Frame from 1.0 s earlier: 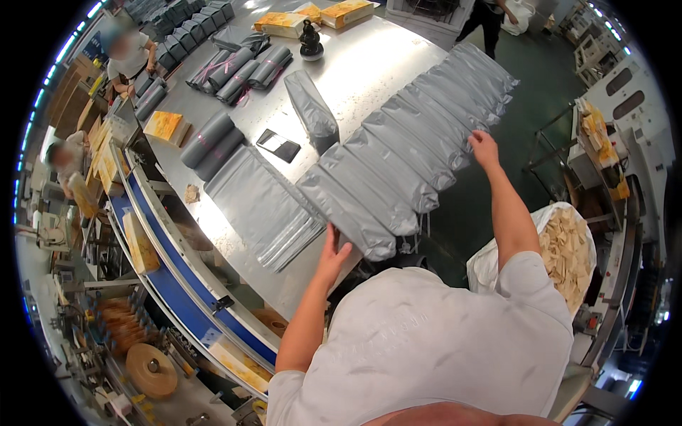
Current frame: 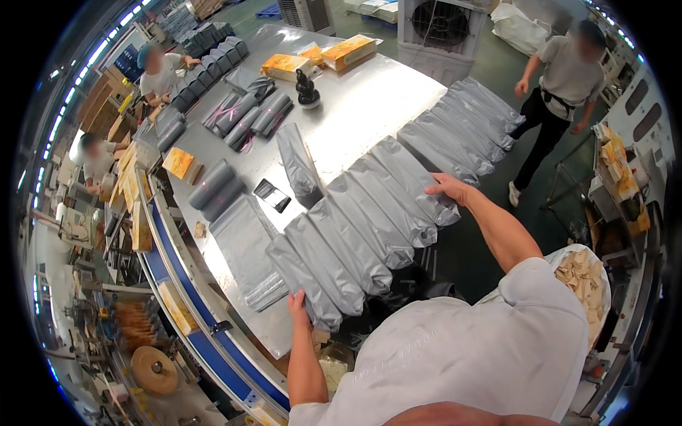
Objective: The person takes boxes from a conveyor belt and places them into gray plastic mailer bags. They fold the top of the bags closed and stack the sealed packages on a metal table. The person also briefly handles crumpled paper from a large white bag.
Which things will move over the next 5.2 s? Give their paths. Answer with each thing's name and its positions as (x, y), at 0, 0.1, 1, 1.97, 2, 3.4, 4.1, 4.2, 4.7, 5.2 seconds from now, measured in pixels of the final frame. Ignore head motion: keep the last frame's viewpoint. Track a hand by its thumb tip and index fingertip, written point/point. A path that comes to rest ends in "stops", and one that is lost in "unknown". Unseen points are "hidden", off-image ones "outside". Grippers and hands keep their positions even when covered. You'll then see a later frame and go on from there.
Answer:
row of filled gray mailer packages: (362, 224) (370, 213) (460, 122) (408, 191) (408, 191) (408, 191) hidden hidden hidden hidden
yellow floral tissue box: hidden hidden hidden outside outside (232, 404) (253, 296) (257, 303) (260, 312) (264, 313)
left hand: (300, 290)/(300, 282) (300, 293)/(300, 283) (421, 183)/(409, 179) (323, 358)/(321, 357) (320, 362)/(318, 361) (243, 401)/(229, 400) (260, 278)/(257, 271) (255, 284)/(246, 280) (251, 291)/(241, 272) (264, 286)/(251, 278)
right hand: (425, 190)/(418, 180) (437, 179)/(428, 166) (520, 111)/(512, 111) (317, 308)/(314, 304) (313, 313)/(309, 309) (306, 326)/(306, 320) (281, 285)/(279, 268) (284, 295)/(284, 283) (289, 272)/(275, 264) (293, 284)/(270, 273)

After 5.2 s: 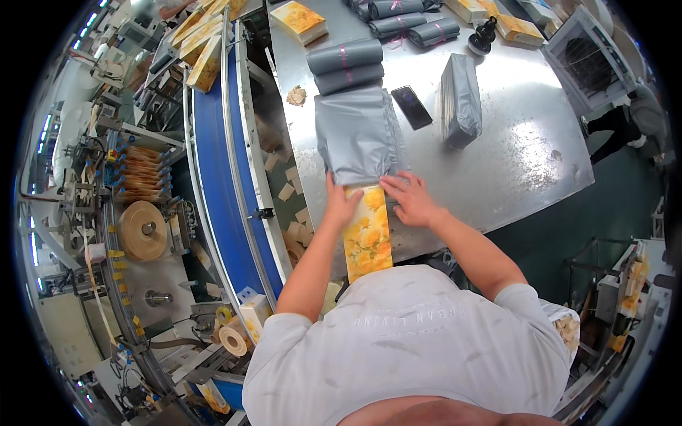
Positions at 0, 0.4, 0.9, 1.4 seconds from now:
gray plastic mailer bag: (355, 136) (344, 134) (359, 142) (374, 180)
left hand: (361, 192)/(346, 176) (342, 190)/(333, 180) (346, 201)/(343, 198) (345, 225)/(341, 218)
right hand: (400, 208)/(383, 184) (388, 180)/(390, 170) (397, 202)/(402, 203) (404, 233)/(403, 231)

